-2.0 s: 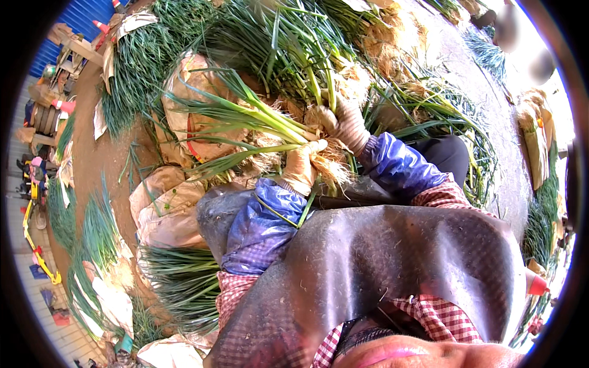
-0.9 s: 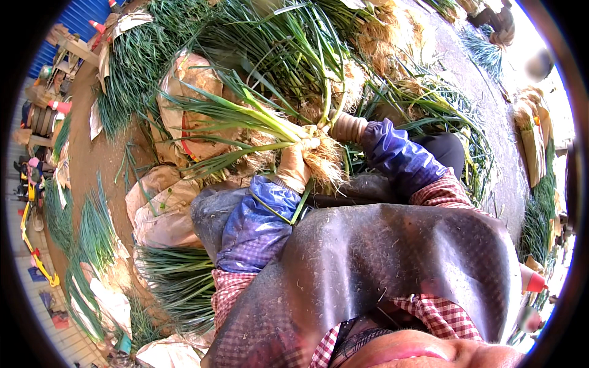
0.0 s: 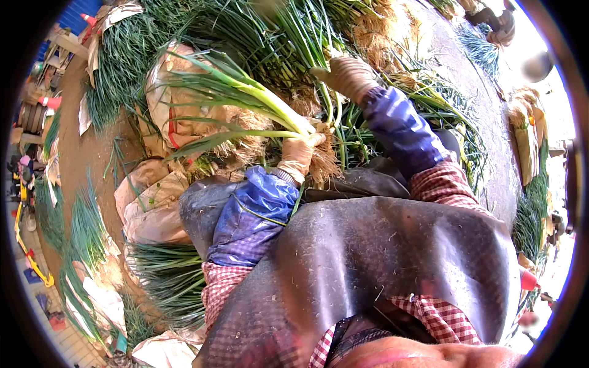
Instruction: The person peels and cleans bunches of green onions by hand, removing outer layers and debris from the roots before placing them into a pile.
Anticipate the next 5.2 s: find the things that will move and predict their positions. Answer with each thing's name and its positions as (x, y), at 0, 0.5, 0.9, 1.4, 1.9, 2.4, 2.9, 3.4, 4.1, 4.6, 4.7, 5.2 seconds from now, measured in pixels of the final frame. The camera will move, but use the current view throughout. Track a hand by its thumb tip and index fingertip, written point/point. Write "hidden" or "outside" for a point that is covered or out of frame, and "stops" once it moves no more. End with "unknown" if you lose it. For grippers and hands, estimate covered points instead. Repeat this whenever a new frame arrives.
bunch of green onions: (271, 108) (270, 107) (257, 106) (261, 113) (262, 113) (269, 115) (274, 116) (271, 117) (272, 115) (277, 108) stops
left hand: (326, 135)/(318, 128) (322, 138)/(316, 129) (301, 125)/(302, 119) (313, 128)/(305, 119) (308, 125)/(308, 122) (318, 132)/(311, 120) (319, 139)/(324, 132) (316, 138)/(323, 127) (320, 130)/(321, 122) (322, 137)/(316, 130) (322, 137)/(317, 129) (323, 136)/(314, 123)
right hand: (319, 71)/(340, 80) (306, 81)/(304, 81) (285, 101)/(282, 113) (332, 101)/(331, 85) (323, 100)/(317, 115) (330, 105)/(326, 107) (328, 113)/(316, 97) (331, 129)/(330, 127) (327, 115)/(320, 113) (325, 129)/(329, 125) (325, 126)/(326, 126) (335, 127)/(329, 113)

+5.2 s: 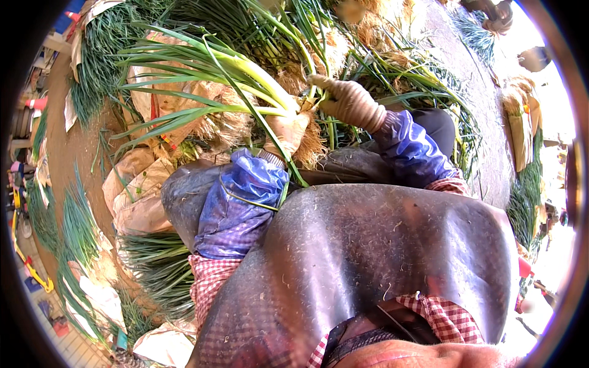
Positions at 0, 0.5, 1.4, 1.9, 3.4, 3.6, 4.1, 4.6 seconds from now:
bunch of green onions: (258, 87) (258, 89) (266, 90) (266, 91) (260, 95) (258, 90) (253, 83) (259, 73)
left hand: (308, 114)/(298, 100) (307, 114)/(299, 102) (317, 127)/(313, 112) (316, 128)/(318, 112) (308, 110)/(313, 102) (311, 113)/(314, 106) (306, 107)/(307, 101) (311, 109)/(306, 104)
right hand: (321, 104)/(314, 90) (320, 123)/(317, 121) (309, 95)/(302, 94) (332, 71)/(315, 72) (333, 142)/(335, 141) (303, 178)/(310, 166) (329, 131)/(338, 129) (317, 140)/(323, 139)

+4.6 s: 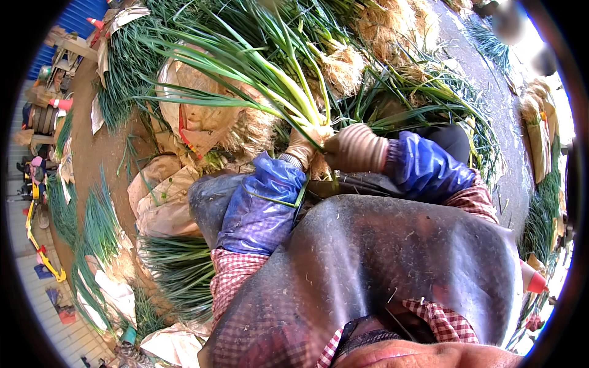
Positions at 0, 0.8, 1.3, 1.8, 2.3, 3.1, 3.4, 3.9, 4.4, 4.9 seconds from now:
bunch of green onions: (281, 90) (284, 89) (275, 98) (279, 97) (284, 97) (271, 101) (237, 113) (248, 116) (249, 114) (259, 113)
left hand: (329, 124)/(326, 119) (337, 129)/(331, 118) (335, 123)/(329, 109) (330, 119)/(329, 109) (330, 119)/(327, 108) (318, 129)/(317, 118) (276, 130)/(282, 120) (290, 129)/(294, 119) (293, 125)/(297, 113) (300, 121)/(303, 113)
right hand: (334, 153)/(341, 153) (286, 80)/(295, 75) (306, 95)/(308, 94) (334, 66)/(330, 74) (354, 100)/(362, 120) (302, 103)/(301, 105) (317, 58)/(318, 48) (331, 55)/(337, 48) (323, 73)/(333, 77) (297, 91)/(309, 103)

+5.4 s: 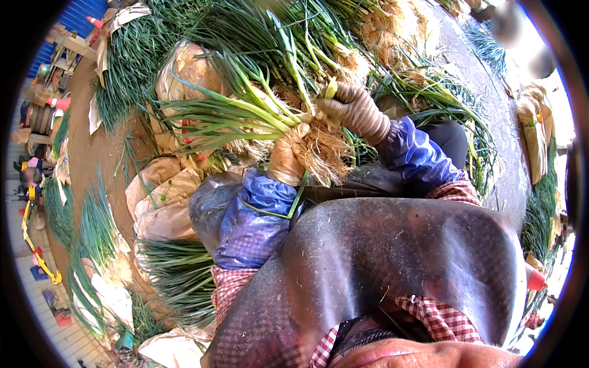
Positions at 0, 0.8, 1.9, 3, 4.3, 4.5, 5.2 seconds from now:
green onion with roots: hidden (314, 58) (407, 39) (364, 7) hidden hidden hidden
left hand: (304, 124)/(309, 115) (320, 141)/(323, 134) (314, 134)/(316, 124) (300, 131)/(300, 120) (325, 131)/(320, 123) (322, 123)/(318, 116) (314, 124)/(319, 118)
right hand: (320, 106)/(319, 106) (320, 85)/(304, 85) (436, 53)/(430, 51) (371, 19)/(362, 13) (327, 85)/(330, 83) (342, 87)/(343, 87) (327, 93)/(322, 99)

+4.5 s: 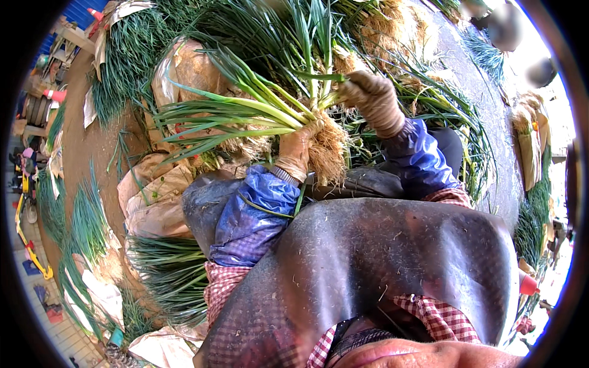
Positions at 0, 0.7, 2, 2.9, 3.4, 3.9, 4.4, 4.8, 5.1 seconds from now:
bunch of green onions: (273, 112) (259, 121) (279, 114) (275, 120) (273, 116) (271, 115) (280, 106) (286, 104) (289, 106)
left hand: (319, 122)/(315, 116) (311, 123)/(316, 118) (308, 123)/(311, 115) (306, 130)/(316, 123) (284, 137)/(312, 117) (304, 131)/(309, 118) (315, 116)/(322, 108) (327, 118)/(331, 108) (330, 122)/(331, 112)
right hand: (341, 87)/(342, 87) (325, 94)/(320, 99) (338, 89)/(336, 91) (300, 116)/(288, 107) (341, 103)/(343, 99) (332, 69)/(342, 65) (334, 75)/(323, 80) (337, 56)/(326, 59) (342, 59)/(339, 62)

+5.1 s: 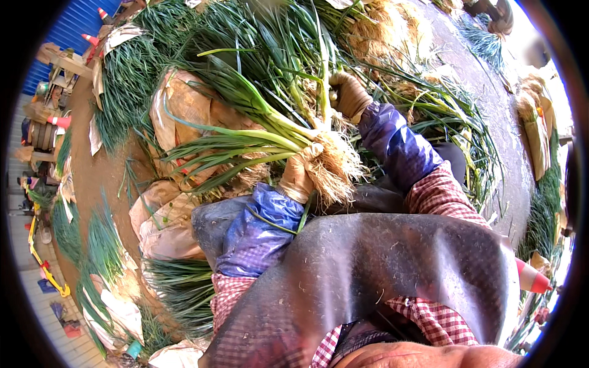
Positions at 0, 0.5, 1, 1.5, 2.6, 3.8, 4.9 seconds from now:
bunch of green onions: (278, 136) (281, 135) (282, 130) (287, 127) (279, 136) (281, 131) (278, 136)
right hand: (329, 76)/(326, 80) (323, 147)/(315, 150) (347, 185)/(344, 183) (300, 96)/(292, 85) (340, 153)/(334, 153) (320, 80)/(324, 80) (315, 117)/(310, 121)

